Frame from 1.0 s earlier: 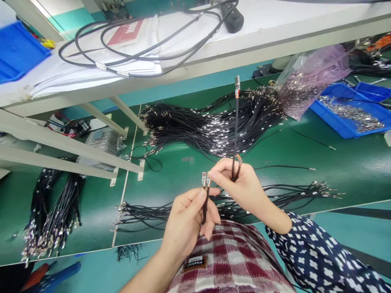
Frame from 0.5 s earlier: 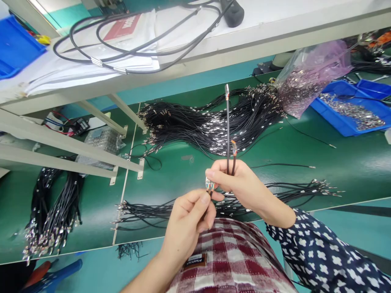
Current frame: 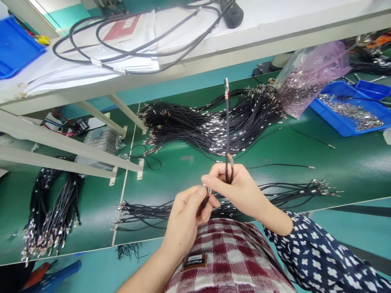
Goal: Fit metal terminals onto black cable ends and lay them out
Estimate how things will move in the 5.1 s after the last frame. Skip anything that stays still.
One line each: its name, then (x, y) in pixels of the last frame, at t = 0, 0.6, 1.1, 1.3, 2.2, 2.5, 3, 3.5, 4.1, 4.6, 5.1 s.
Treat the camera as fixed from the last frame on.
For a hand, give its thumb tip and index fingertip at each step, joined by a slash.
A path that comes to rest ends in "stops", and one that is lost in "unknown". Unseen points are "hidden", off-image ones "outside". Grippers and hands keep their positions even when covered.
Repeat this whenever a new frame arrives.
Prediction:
pair of black cables with metal terminals: (219, 194) (219, 191) (203, 185) (203, 192) (217, 202) (218, 200) (212, 201) (208, 207) (211, 207) (211, 200) (212, 202)
left hand: (206, 186)/(219, 206) (216, 196)/(221, 208) (191, 152)/(204, 156) (200, 167)/(207, 178) (217, 189)/(218, 201) (216, 186)/(220, 198) (209, 169)/(212, 175) (219, 181)/(215, 194) (223, 179)/(216, 189) (223, 184)/(218, 178) (223, 185)/(218, 178)
right hand: (201, 179)/(213, 190) (202, 180)/(211, 191) (205, 208)/(209, 239) (225, 176)/(211, 195) (211, 167)/(220, 180) (211, 169)/(221, 181) (210, 195)/(237, 225) (215, 197)/(209, 203) (218, 194)/(211, 204) (219, 192)/(214, 200) (220, 190)/(214, 198)

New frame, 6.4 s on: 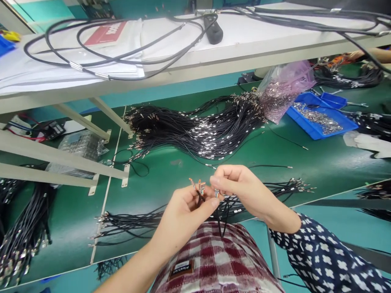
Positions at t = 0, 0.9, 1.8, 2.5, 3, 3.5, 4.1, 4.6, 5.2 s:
pair of black cables with metal terminals: (219, 220) (219, 215) (208, 220) (210, 207) hidden hidden hidden hidden hidden
second pair of black cables with metal terminals: (223, 165) (223, 165) (223, 165) (223, 165) (204, 167) (212, 181) hidden hidden (168, 214)
left hand: (221, 198)/(220, 202) (217, 197)/(222, 200) (119, 176)/(131, 181) (112, 201)/(115, 204) (191, 176)/(191, 178) (157, 154)/(163, 155) (204, 199)/(210, 220) (194, 199)/(203, 215) (193, 196)/(201, 214)
right hand: (210, 178)/(220, 193) (211, 173)/(221, 188) (289, 139)/(289, 140) (287, 167)/(284, 168) (203, 175)/(204, 174) (254, 193)/(251, 199) (189, 161)/(193, 169) (183, 184)/(208, 191) (181, 186)/(202, 198)

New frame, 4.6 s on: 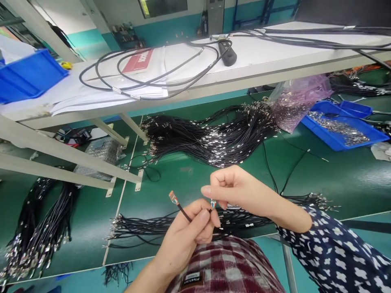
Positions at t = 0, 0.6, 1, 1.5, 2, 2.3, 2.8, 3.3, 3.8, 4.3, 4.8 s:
second pair of black cables with metal terminals: (205, 221) (199, 221) (200, 220) (201, 221) (204, 222) (204, 219) (203, 223) (203, 221) (205, 231) (207, 237) (207, 236)
left hand: (209, 208)/(217, 224) (208, 205)/(215, 224) (207, 207)/(216, 223) (210, 208)/(212, 221) (226, 223)/(225, 240) (212, 209)/(225, 236) (205, 198)/(219, 233) (204, 202)/(218, 229) (205, 197)/(210, 207) (214, 204)/(227, 219) (218, 209)/(229, 230)
right hand: (200, 193)/(223, 201) (198, 195)/(217, 208) (197, 193)/(218, 206) (199, 194)/(216, 206) (191, 181)/(205, 197) (196, 184)/(208, 201) (195, 192)/(209, 208) (197, 190)/(209, 207) (203, 196)/(210, 200) (205, 189)/(212, 198) (199, 195)/(206, 203)

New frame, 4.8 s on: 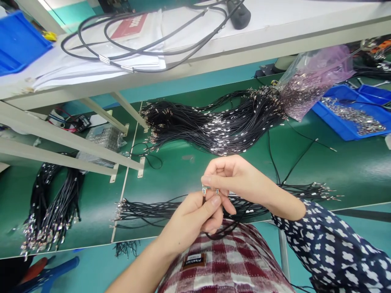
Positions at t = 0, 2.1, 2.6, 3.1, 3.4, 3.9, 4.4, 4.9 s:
second pair of black cables with metal terminals: (211, 224) (232, 152) (203, 181) (197, 193) (200, 206) (200, 210) stops
right hand: (201, 181)/(209, 189) (235, 157)/(230, 171) (207, 197)/(194, 221) (203, 190)/(195, 209) (207, 146)/(216, 166) (203, 153)/(216, 173) (200, 159)/(208, 170) (201, 163)/(210, 176)

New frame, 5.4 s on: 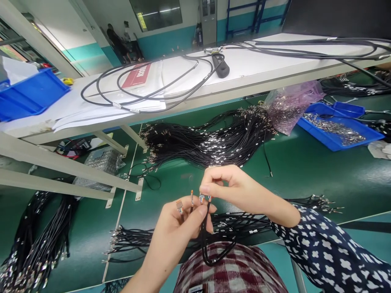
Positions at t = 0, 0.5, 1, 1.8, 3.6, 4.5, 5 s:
left hand: (208, 202)/(214, 212) (210, 205)/(213, 220) (206, 203)/(209, 209) (206, 203)/(208, 214) (179, 197)/(176, 205) (207, 184)/(206, 189) (197, 159)/(196, 153)
right hand: (199, 190)/(208, 201) (200, 189)/(206, 200) (205, 174)/(200, 189) (205, 197)/(208, 199) (231, 171)/(230, 173) (214, 168)/(211, 159) (227, 181)/(221, 177)

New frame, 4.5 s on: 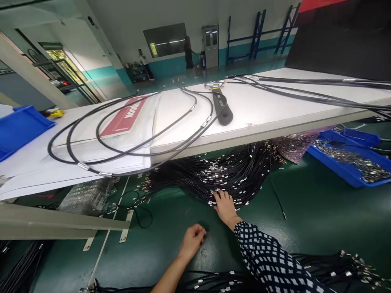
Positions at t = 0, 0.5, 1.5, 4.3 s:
thick bunch of black cables with white labels: (223, 189) (223, 189) (230, 217) hidden
left hand: (207, 227)/(206, 233) (196, 191)/(196, 183) (210, 232)/(208, 220) outside
right hand: (215, 204)/(212, 192) (231, 225)/(224, 219) (242, 196)/(238, 197) (239, 225)/(231, 228)

